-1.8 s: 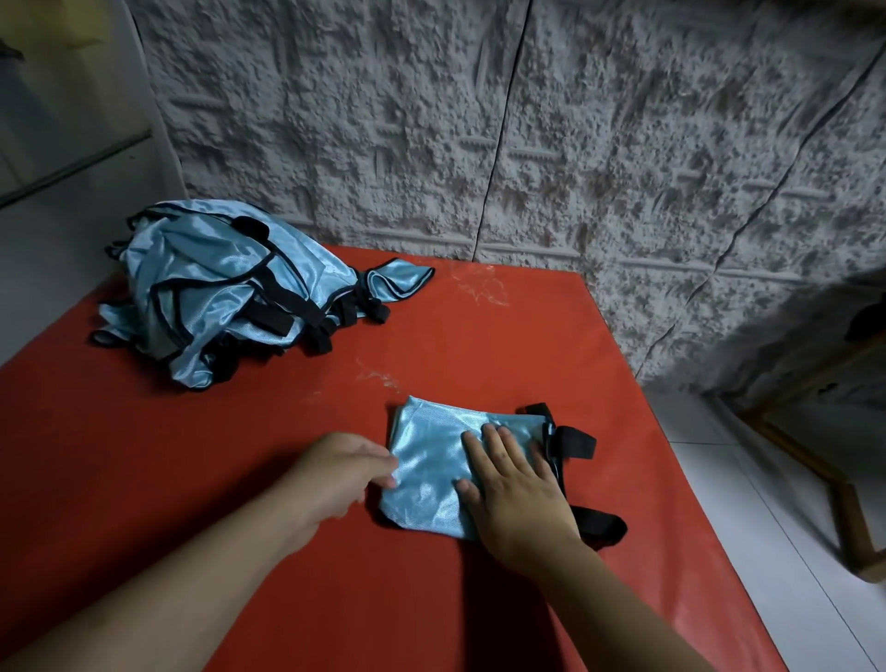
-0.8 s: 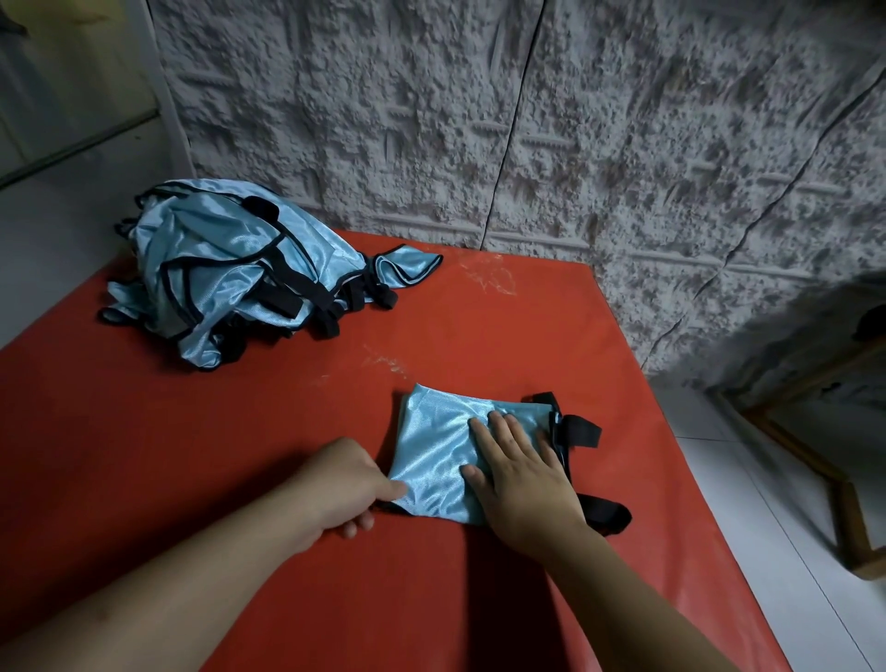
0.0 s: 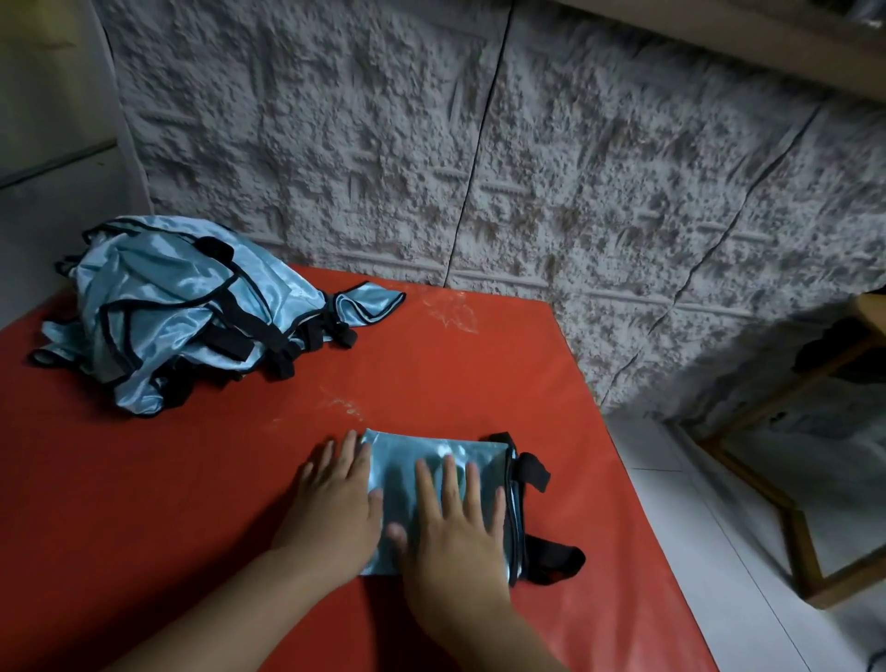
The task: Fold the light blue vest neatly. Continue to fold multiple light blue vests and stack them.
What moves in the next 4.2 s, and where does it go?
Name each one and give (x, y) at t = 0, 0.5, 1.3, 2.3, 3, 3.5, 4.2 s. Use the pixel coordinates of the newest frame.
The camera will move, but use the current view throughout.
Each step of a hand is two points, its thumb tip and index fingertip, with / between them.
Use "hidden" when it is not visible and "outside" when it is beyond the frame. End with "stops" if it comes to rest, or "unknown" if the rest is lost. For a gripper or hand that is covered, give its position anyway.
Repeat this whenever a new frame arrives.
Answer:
light blue satin vest with black trim: (440, 506) (484, 389) (491, 337) stops
light blue satin vest with black trim: (150, 305) (150, 305) (150, 305) (143, 259) (292, 479) (403, 517) (419, 512)
left hand: (379, 480)/(366, 431) (365, 523)/(359, 471) (321, 457)/(299, 397) (193, 326)/(158, 302) (277, 460)/(225, 369) (397, 524)/(380, 536) (281, 486)/(275, 495)
right hand: (395, 533)/(421, 485) (461, 402)/(473, 374) (469, 332)/(478, 320) (229, 209)/(226, 166) (464, 480)/(474, 448) (537, 456)/(581, 427) (518, 484)/(547, 457)

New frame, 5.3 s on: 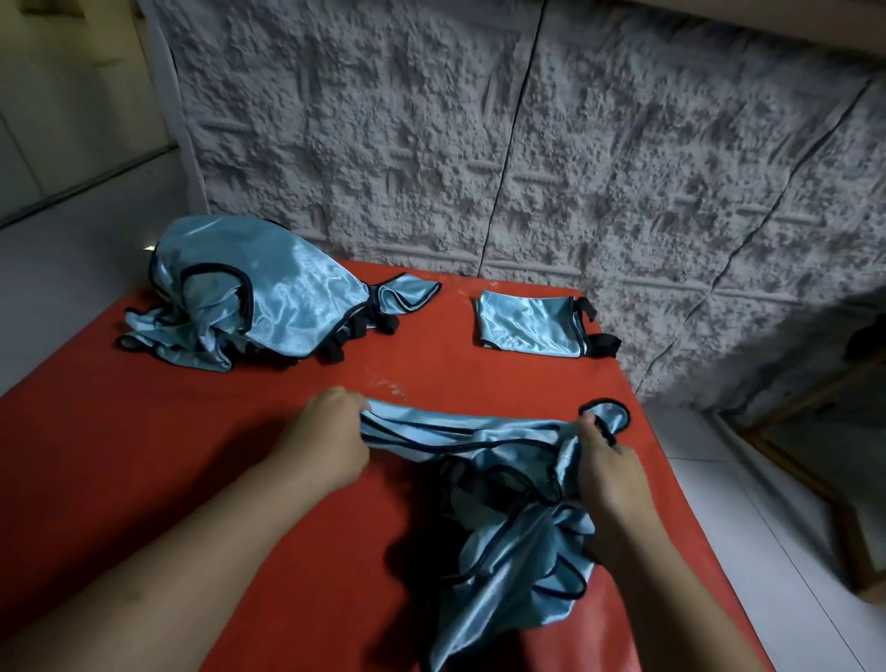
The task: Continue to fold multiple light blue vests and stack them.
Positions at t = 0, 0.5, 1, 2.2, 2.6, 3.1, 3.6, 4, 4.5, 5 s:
light blue satin vest with black trim: (505, 520) (467, 491) (473, 497) (467, 497) (467, 498) (464, 493) (385, 471) hidden hidden hidden
left hand: (346, 435)/(369, 411) (318, 331)/(321, 336) (303, 377)/(325, 347) (289, 379)/(312, 358) (290, 410)/(312, 383) (283, 349)/(285, 344) (75, 46)/(112, 52) unknown
right hand: (581, 411)/(562, 455) (545, 440)/(542, 444) (566, 410)/(554, 408) (543, 424)/(545, 393) (573, 444)/(574, 455) (587, 383)/(592, 351) (726, 317)/(709, 323) unknown

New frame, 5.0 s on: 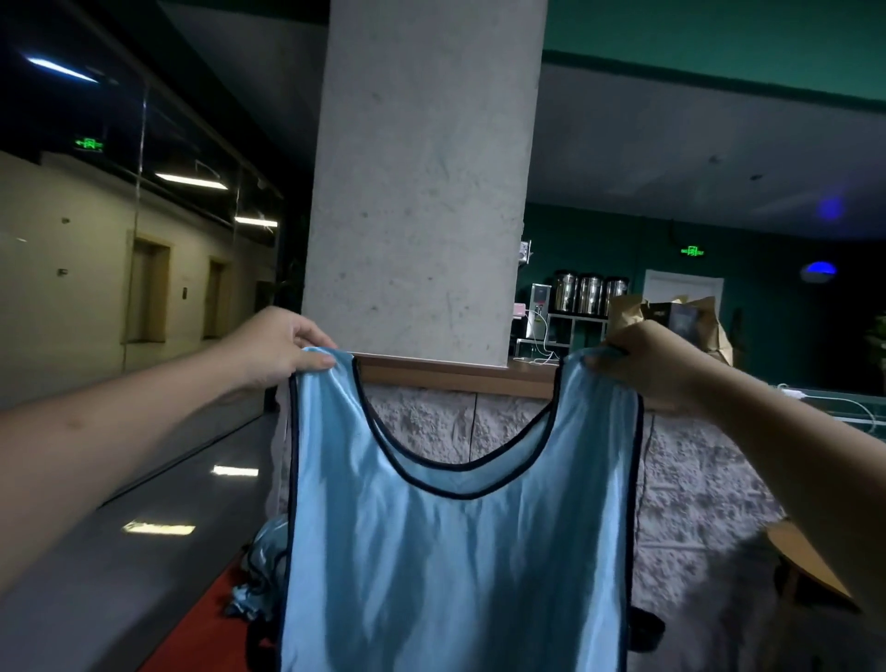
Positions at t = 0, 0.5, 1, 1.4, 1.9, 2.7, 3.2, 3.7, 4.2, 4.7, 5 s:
light blue satin vest with black trim: (460, 575) (463, 631) (448, 600) (447, 610) outside outside outside stops
left hand: (332, 367)/(333, 358) (331, 336)/(334, 334) (366, 411)/(366, 413) (393, 465)/(393, 467) (403, 522)/(399, 499) outside outside outside outside outside outside
right hand: (582, 360)/(603, 380) (600, 350)/(601, 353) (544, 430)/(544, 423) (512, 474)/(519, 478) (492, 529)/(504, 513) outside outside outside outside outside outside

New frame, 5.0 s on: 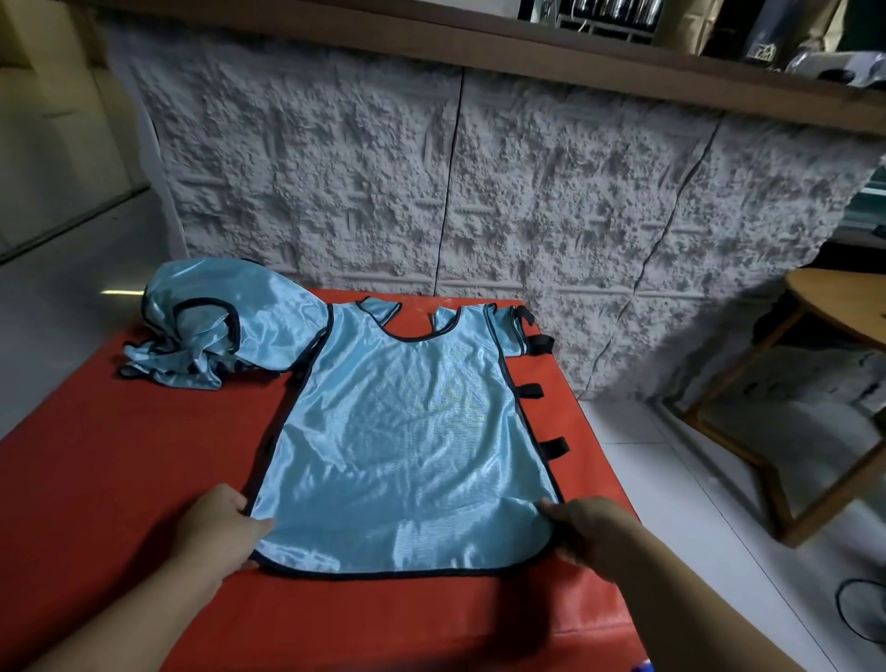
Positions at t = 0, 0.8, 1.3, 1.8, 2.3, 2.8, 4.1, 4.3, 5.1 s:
light blue satin vest with black trim: (408, 443) (416, 433) (411, 437) (415, 434) (417, 428) (417, 427) (418, 549) (419, 518) (415, 484)
left hand: (271, 525)/(254, 519) (275, 487)/(256, 530) (271, 511)/(255, 522) (265, 517)/(257, 526) (286, 486)/(287, 504) (266, 521)/(281, 499) (200, 589)/(196, 588) (241, 473)/(235, 470) (325, 369)/(308, 368)
right hand: (530, 511)/(541, 519) (546, 483)/(551, 510) (544, 516)/(552, 522) (548, 504)/(559, 514) (556, 479)/(567, 493) (562, 530)/(550, 507) (654, 588)/(701, 571) (588, 479)/(601, 498) (519, 385)/(531, 408)

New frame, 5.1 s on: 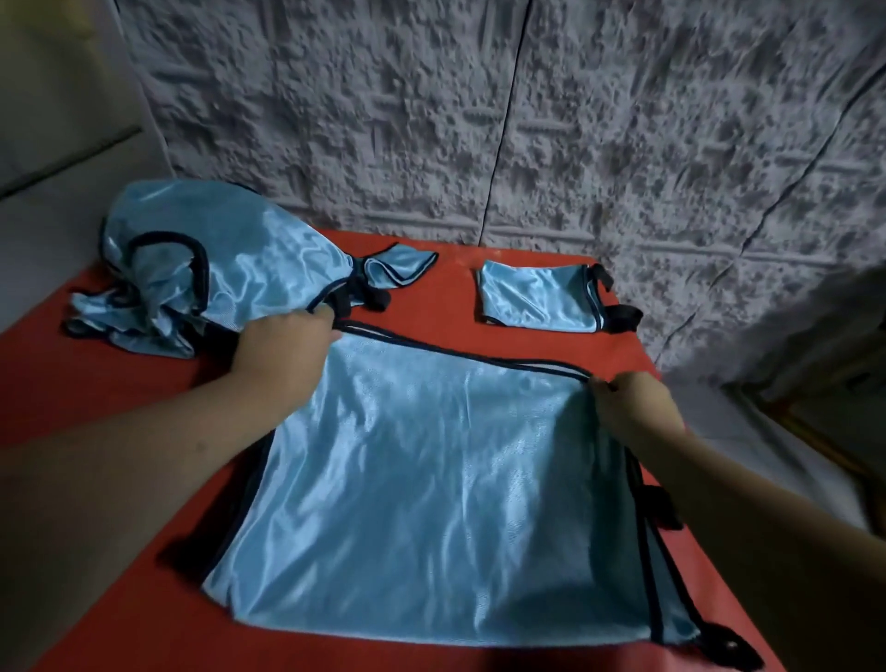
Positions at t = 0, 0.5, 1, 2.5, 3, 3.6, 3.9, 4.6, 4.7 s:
light blue satin vest with black trim: (446, 492) (442, 491) (440, 489) (445, 503) (448, 512) (424, 501) (411, 472) (424, 501) (455, 507)
left hand: (331, 339)/(308, 338) (401, 429)/(385, 379) (394, 443)/(375, 393) (207, 604)/(188, 618) (226, 588)/(194, 534) (255, 552)/(248, 554) (263, 537)/(241, 535) (325, 533)/(282, 526) (369, 529)/(332, 519)
right hand: (598, 377)/(612, 410) (492, 408)/(515, 372) (478, 382)/(511, 340) (689, 647)/(682, 637) (711, 617)/(696, 568) (321, 385)/(338, 381) (265, 368)/(303, 369) (360, 334)/(357, 339) (381, 330)/(376, 331)

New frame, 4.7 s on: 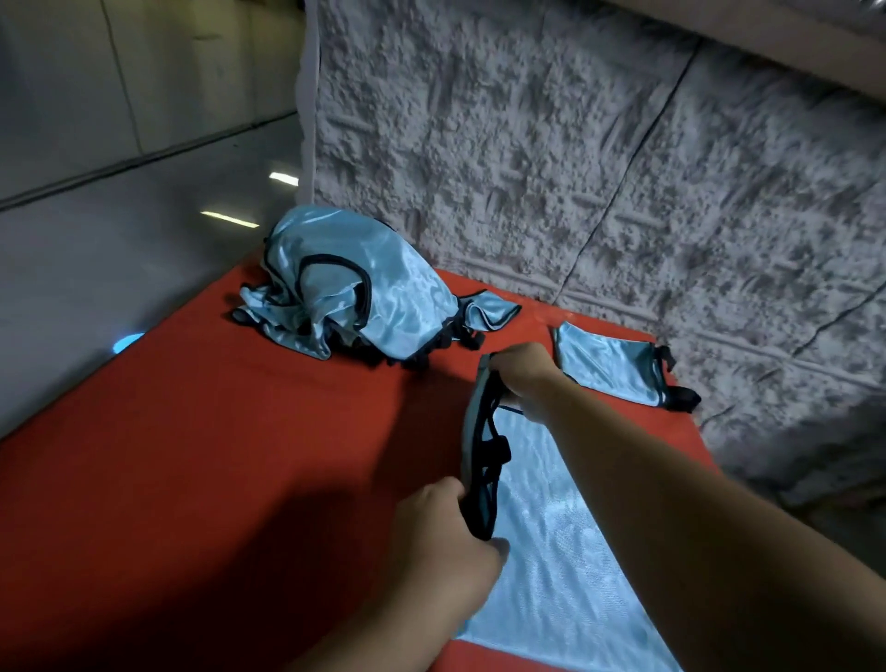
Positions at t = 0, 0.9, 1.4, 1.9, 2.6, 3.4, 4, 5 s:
light blue satin vest with black trim: (554, 533) (615, 551) (636, 555) (648, 570) (643, 591) (620, 596) (604, 562) (603, 556)
left hand: (502, 534)/(472, 521) (769, 666)/(779, 670) (582, 609)/(585, 586) outside/(587, 645) outside/(583, 656) (560, 533)/(550, 537) (543, 456)/(539, 447) (596, 625)/(603, 615)
right hand: (489, 371)/(485, 371) (667, 454)/(652, 451) (681, 628)/(669, 614) outside/(693, 622) outside (715, 619)/(689, 587) (688, 519)/(693, 486) (631, 655)/(656, 661)

